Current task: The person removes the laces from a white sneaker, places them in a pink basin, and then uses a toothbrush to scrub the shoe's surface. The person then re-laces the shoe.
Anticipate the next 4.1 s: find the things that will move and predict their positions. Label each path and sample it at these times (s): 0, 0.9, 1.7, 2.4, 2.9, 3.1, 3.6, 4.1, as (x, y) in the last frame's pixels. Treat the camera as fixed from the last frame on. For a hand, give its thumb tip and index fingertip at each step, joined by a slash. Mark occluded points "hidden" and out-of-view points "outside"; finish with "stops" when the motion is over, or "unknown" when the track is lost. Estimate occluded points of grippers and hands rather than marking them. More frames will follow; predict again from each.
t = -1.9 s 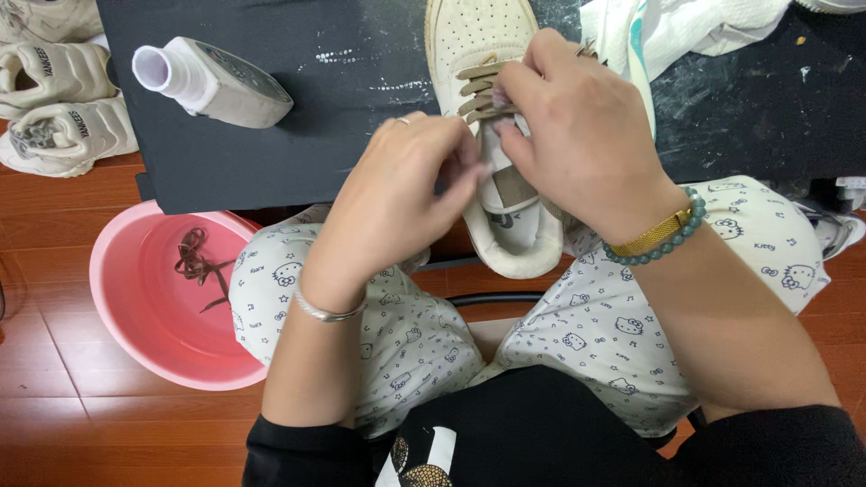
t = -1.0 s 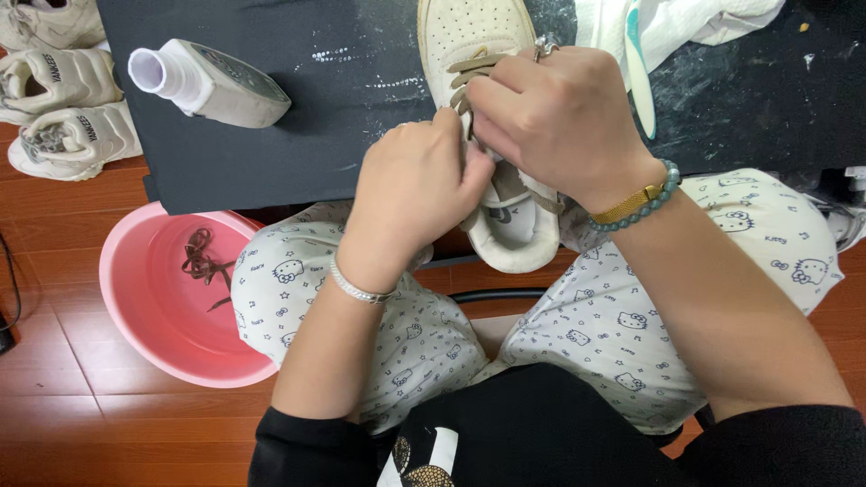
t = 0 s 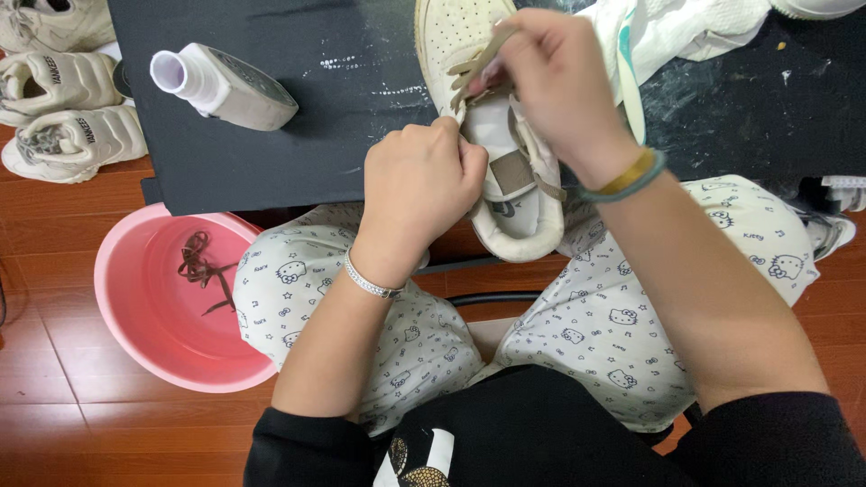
cream sneaker with brown swoosh: (490, 115) (491, 114) (493, 118) (501, 119) (502, 107) (512, 94) (460, 99) (487, 76)
brown shoelace: (476, 73) (483, 67) (471, 67) (506, 79) (490, 54) (448, 39) (445, 63) (466, 56)
left hand: (468, 138)/(451, 153) (468, 140)/(454, 153) (472, 138)/(456, 152) (479, 137)/(460, 147) (431, 52)/(425, 36) outside (371, 64)/(363, 61) (365, 188)/(354, 197)
right hand: (503, 42)/(487, 61) outside/(509, 35) (484, 103)/(460, 9) outside/(491, 55) (553, 16)/(501, 46) (505, 61)/(498, 54) (501, 95)/(506, 13) (549, 71)/(540, 11)

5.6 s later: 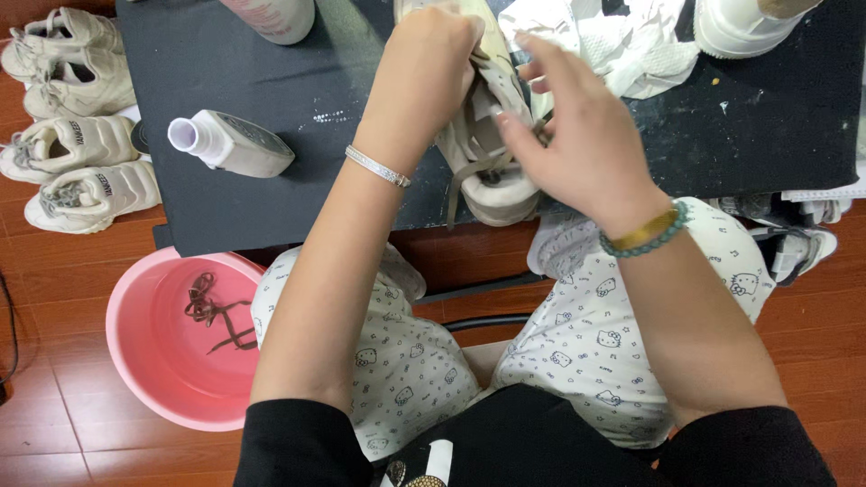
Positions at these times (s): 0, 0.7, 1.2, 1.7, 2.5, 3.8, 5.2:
cream sneaker with brown swoosh: (480, 106) (444, 148) (441, 136) (440, 156) (435, 140) (441, 129) (439, 139)
brown shoelace: (484, 149) (435, 119) (416, 103) (433, 139) (421, 93) (403, 80) (404, 111)
left hand: (461, 52)/(462, 48) (441, 112)/(425, 96) (389, 66)/(398, 82) (423, 95)/(432, 118) (427, 92)/(422, 93) (286, 53)/(324, 24) (393, 131)/(390, 123)
right hand: (515, 111)/(527, 53) (500, 147)/(481, 125) (506, 137)/(480, 113) (497, 152)/(473, 129) (487, 153)/(468, 127) (505, 137)/(482, 113) (502, 136)/(491, 118)

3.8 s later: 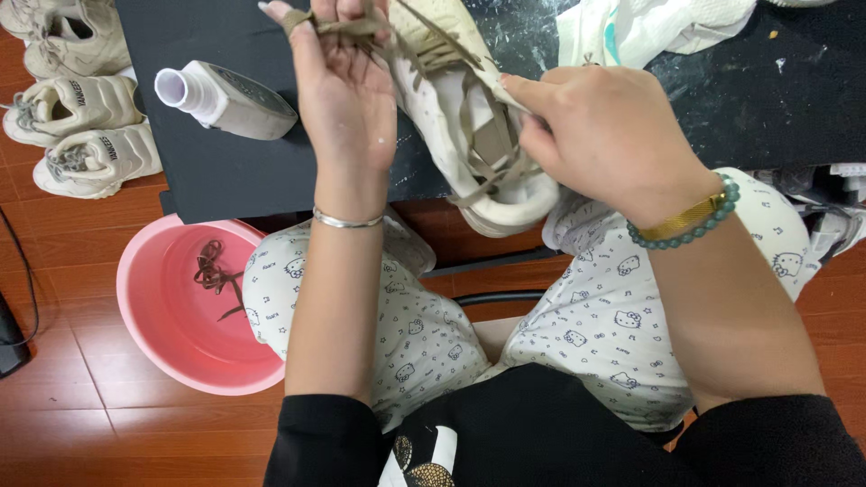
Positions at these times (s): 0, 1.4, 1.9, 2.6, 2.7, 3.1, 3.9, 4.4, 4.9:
cream sneaker with brown swoosh: (463, 104) (460, 115) (478, 92) stops
brown shoelace: (422, 49) (424, 84) (443, 63) (451, 50) (452, 54) (449, 65) (455, 56) (466, 24) (456, 55)
left hand: (297, 20)/outside (410, 106)/(407, 97) (342, 215)/(340, 195) (445, 154)/(454, 161) (431, 166)/(446, 176) (464, 118)/(420, 19) (452, 119)/(425, 29) stops
right hand: (533, 113)/(508, 86) (529, 112)/(518, 91) (516, 104)/(536, 86) (473, 54)/(476, 44) (469, 53)/(472, 44) (468, 51)/(469, 52) (450, 40)/(464, 37) (469, 40)/outside (460, 79)/(470, 67)

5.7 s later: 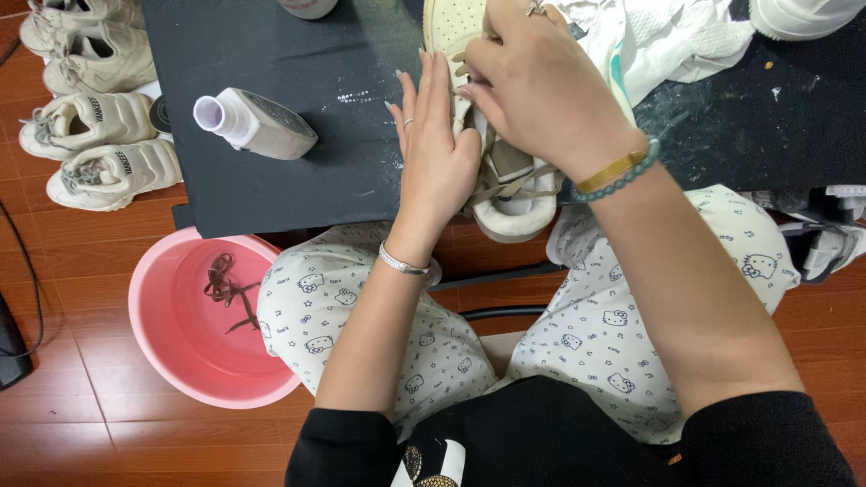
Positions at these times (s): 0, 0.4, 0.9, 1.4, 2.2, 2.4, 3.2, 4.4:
cream sneaker with brown swoosh: (491, 108) (493, 109) (508, 119) (474, 128) (461, 155) stops
brown shoelace: (468, 70) (474, 64) (502, 61) (439, 76) (427, 120) (443, 123) (418, 141) (394, 135)
white sneaker with silver swoosh: (804, 16) (804, 16) (804, 16) (804, 16) (804, 16) (804, 16) (803, 30) (692, 91)
left hand: (464, 134)/(436, 51) (463, 136)/(436, 49) (477, 127)/(487, 77) (379, 61)/(389, 76) (391, 130)/(398, 139) (355, 99)/(377, 123) (346, 106)/(365, 130) (330, 107)/(344, 96)
right hand: (471, 91)/(492, 76) (484, 51)/(501, 59) (530, 8)/(520, 30) (446, 88)/(466, 68) (455, 95)/(453, 87) (578, 57)/(562, 43) outside (786, 127)/(765, 110)

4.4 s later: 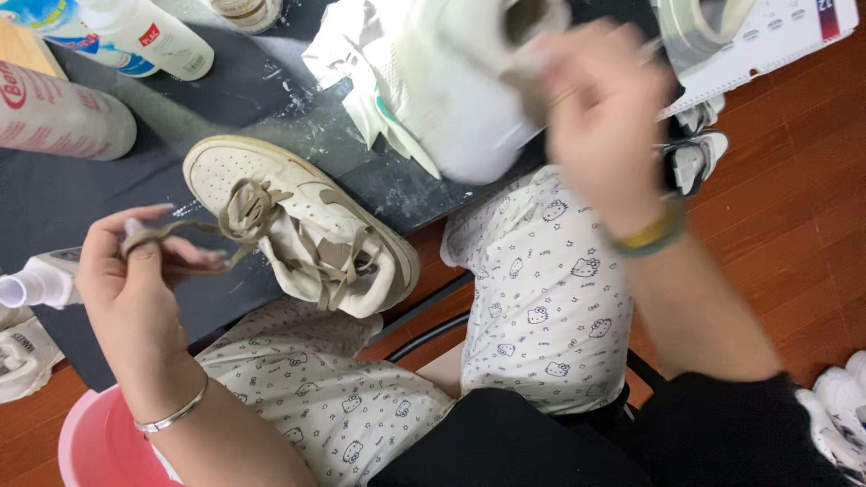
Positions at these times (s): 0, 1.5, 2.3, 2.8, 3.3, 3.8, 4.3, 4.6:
brown shoelace: (246, 214) (258, 196) stops
white sneaker with silver swoosh: (467, 78) (512, 87) (543, 87) (535, 97) (538, 98) (534, 99) (532, 97) (530, 93)
white and teal toothbrush: (391, 119) (610, 128) (640, 109) (601, 128) (601, 125) (561, 108) (555, 127) (542, 120)
left hand: (141, 227)/(155, 209) (589, 280)/(604, 261) (619, 150)/(601, 134) (613, 153)/(600, 141) (612, 154)/(599, 137) (604, 155)/(596, 136) stops
right hand: (565, 77)/(538, 70) (626, 171)/(604, 173) (665, 121)/(663, 115) (666, 121)/(649, 118) (666, 114)/(645, 115) (648, 89)/(589, 87) (623, 104)/(586, 100) (615, 97)/(573, 93)

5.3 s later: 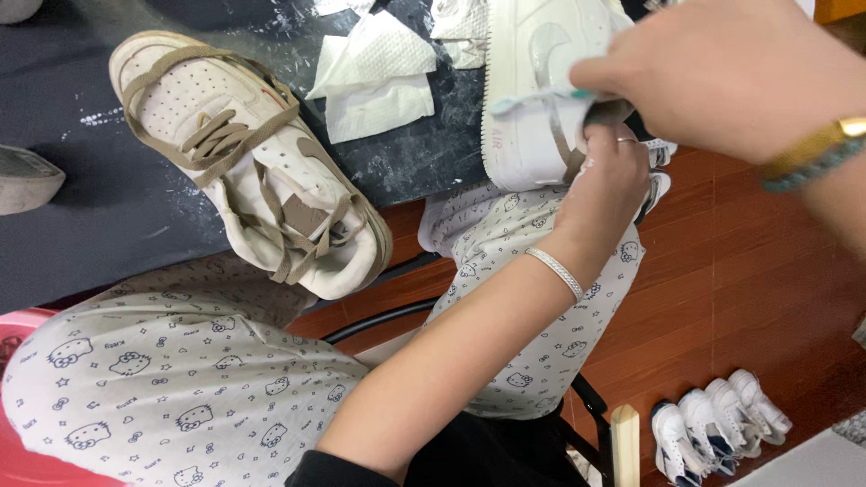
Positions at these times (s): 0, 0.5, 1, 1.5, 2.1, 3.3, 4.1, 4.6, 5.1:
white sneaker with silver swoosh: (555, 81) (557, 82) (559, 86) (559, 80) (500, 77) (485, 91) (483, 76) stops
white and teal toothbrush: (566, 95) (612, 125) (620, 126) (672, 49) (648, 109) (538, 127) (511, 91) (550, 122) (573, 196)
left hand: (606, 169)/(599, 150) (616, 170)/(606, 150) (616, 170)/(606, 152) (612, 164)/(601, 157) (448, 176)/(478, 135) (434, 129)/(440, 96) (451, 113)/(455, 94) (440, 120)/(449, 123) (434, 119)/(438, 98)
right hand: (645, 89)/(621, 84) (702, 122)/(676, 125) (703, 134)/(672, 129) (711, 73)/(717, 89) (658, 155)/(654, 163) (543, 182)/(545, 164) (540, 128)/(540, 124) (573, 153)/(572, 149) (596, 234)/(597, 233)

